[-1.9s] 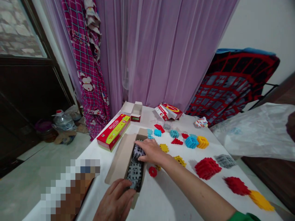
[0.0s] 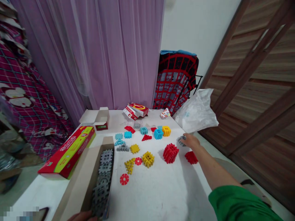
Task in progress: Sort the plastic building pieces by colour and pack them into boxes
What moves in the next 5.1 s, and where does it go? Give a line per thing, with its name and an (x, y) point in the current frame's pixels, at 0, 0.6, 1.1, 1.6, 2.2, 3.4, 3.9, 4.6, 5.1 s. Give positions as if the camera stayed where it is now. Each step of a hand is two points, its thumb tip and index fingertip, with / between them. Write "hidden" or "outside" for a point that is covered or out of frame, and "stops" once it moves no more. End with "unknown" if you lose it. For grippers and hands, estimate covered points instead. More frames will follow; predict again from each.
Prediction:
grey square building pieces: (182, 141) (135, 147) (98, 198) (99, 193) (99, 193) (99, 193) (99, 193) (99, 193) hidden
grey square building pieces: hidden (182, 143) (182, 143) (182, 143) (182, 143) (182, 143) (181, 142) (179, 129) (102, 164)
right hand: (181, 139)/(183, 136) (134, 155)/(129, 140) (95, 215)/(89, 197) (100, 188)/(97, 174) (102, 192)/(98, 182) (183, 135)/(182, 130) (181, 144)/(180, 140) (177, 132)/(177, 127) (109, 170)/(98, 158)

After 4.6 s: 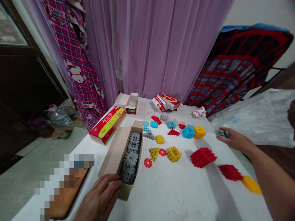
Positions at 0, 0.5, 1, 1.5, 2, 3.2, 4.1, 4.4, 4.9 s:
grey square building pieces: (222, 133) (135, 142) (133, 148) hidden hidden hidden hidden hidden hidden
grey triangular building pieces: (149, 136) (149, 136) (149, 136) (149, 136) (149, 136) (149, 136) (147, 134) (149, 132) (132, 157)
right hand: (216, 135)/(216, 130) (140, 149)/(131, 136) (135, 155)/(128, 141) (130, 172)/(123, 156) (139, 147)/(135, 133) (210, 125)/(206, 126) (150, 138)/(147, 133) (152, 136)/(150, 132) (138, 159)/(130, 154)

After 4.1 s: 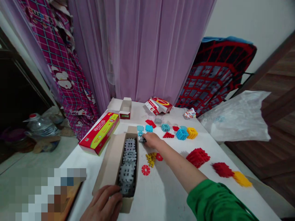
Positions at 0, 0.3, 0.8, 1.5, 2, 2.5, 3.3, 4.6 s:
grey triangular building pieces: (142, 140) (145, 137) (128, 167) (127, 172) (127, 172) (127, 172) hidden hidden
right hand: (146, 143)/(143, 139) (148, 142)/(146, 137) (135, 169)/(127, 164) (133, 163)/(124, 163) (132, 153)/(124, 154) (134, 155)/(125, 155) (137, 138)/(132, 140) (157, 157)/(155, 160)

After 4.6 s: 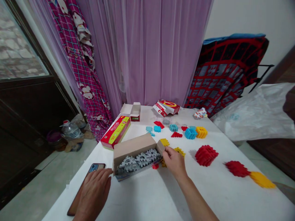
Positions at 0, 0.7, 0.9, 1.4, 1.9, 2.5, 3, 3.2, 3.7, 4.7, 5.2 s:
left hand: (109, 177)/(112, 171) (102, 177)/(103, 175) (102, 179)/(103, 177) (103, 179)/(105, 172) (111, 178)/(116, 171) (113, 177)/(117, 171) (114, 176)/(118, 171) (114, 177)/(117, 171) (114, 177)/(118, 170) (113, 176)/(116, 169) (115, 173)/(116, 170)
right hand: (164, 150)/(162, 154) (166, 149)/(164, 151) (169, 150)/(166, 151) (166, 154)/(163, 152) (162, 158)/(159, 157) (161, 156)/(158, 157) (141, 162)/(139, 164) (129, 163)/(132, 166) (133, 158)/(134, 162) (143, 146)/(141, 148) (160, 142)/(157, 144)

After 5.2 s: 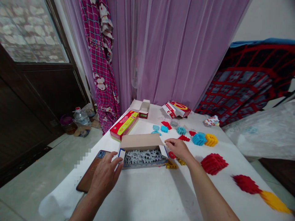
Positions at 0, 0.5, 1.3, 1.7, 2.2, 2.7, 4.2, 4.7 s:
left hand: (121, 162)/(122, 160) (122, 160)/(122, 158) (118, 154)/(119, 150) (122, 148)/(119, 144) (115, 145)/(114, 141) (117, 142)/(118, 136) (121, 156)/(123, 148) (121, 158)/(126, 149)
right hand: (167, 142)/(164, 143) (163, 154)/(160, 150) (163, 143)/(162, 143) (163, 139)/(160, 142) (158, 135)/(157, 136) (167, 141)/(164, 142) (162, 155)/(158, 147) (164, 159)/(157, 151)

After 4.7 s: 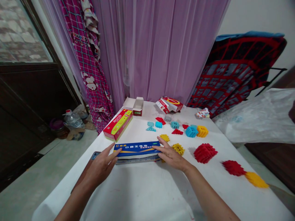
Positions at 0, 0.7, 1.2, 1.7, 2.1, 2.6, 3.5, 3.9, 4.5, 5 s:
long blue cardboard box: (137, 152) (139, 151) (142, 151) (142, 151) (118, 123) (114, 116) (119, 113) (121, 112) (115, 114) (115, 114)
left hand: (116, 158)/(121, 149) (127, 162)/(131, 145) (128, 163)/(134, 145) (128, 159)/(134, 143) (113, 125)/(110, 115) (113, 115)/(106, 108) unknown
right hand: (159, 154)/(152, 147) (157, 155)/(152, 147) (159, 154)/(156, 144) (165, 154)/(161, 148) (174, 146)/(169, 142) (180, 137)/(174, 133) (213, 132)/(208, 128) (217, 132)/(212, 127) (229, 134)/(225, 129) (234, 134)/(230, 130)

